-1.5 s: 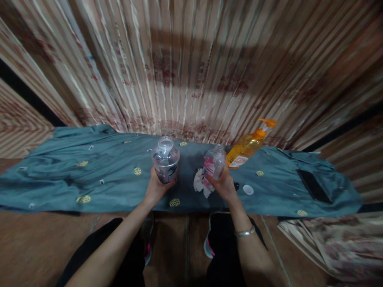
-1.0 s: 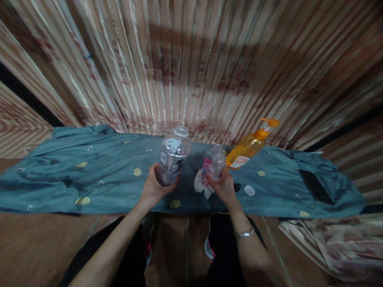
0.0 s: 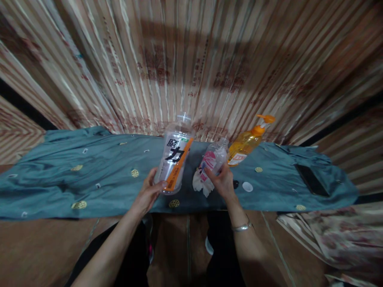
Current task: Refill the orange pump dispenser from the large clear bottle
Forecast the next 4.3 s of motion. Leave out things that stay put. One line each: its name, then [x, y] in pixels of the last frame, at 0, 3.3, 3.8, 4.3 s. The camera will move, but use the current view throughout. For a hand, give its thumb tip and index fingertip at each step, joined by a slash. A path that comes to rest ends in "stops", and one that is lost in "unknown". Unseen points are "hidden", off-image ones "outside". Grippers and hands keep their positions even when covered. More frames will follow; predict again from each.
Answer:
large clear bottle with orange and white label: [175, 157] hidden [163, 161] [162, 160]
small clear bottle with pink label: [215, 159] [208, 153] stops
right hand: [205, 167]/[214, 164] [206, 168]/[213, 153] stops

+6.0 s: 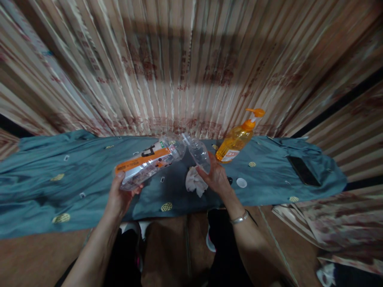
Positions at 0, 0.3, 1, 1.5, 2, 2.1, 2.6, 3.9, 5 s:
large clear bottle with orange and white label: [150, 164] [149, 164] [147, 163] [153, 157] [154, 156] [153, 157] [155, 158] [157, 158] [156, 161]
small clear bottle with pink label: [198, 153] [198, 153] [199, 154] [201, 152] [203, 153] [203, 153] [206, 156] [208, 157] [210, 159]
left hand: [127, 172]/[134, 166] [126, 170]/[132, 166] [121, 170]/[131, 163] [130, 161]/[130, 154] [131, 162]/[125, 149] [131, 162]/[123, 147] [134, 171]/[120, 147] [135, 172]/[119, 152] [135, 178]/[113, 152]
right hand: [197, 167]/[203, 152] [196, 167]/[202, 152] [193, 170]/[203, 154] [196, 167]/[204, 150] [197, 170]/[205, 151] [197, 170]/[206, 151] [200, 171]/[204, 156] [203, 168]/[207, 156] [204, 169]/[207, 159]

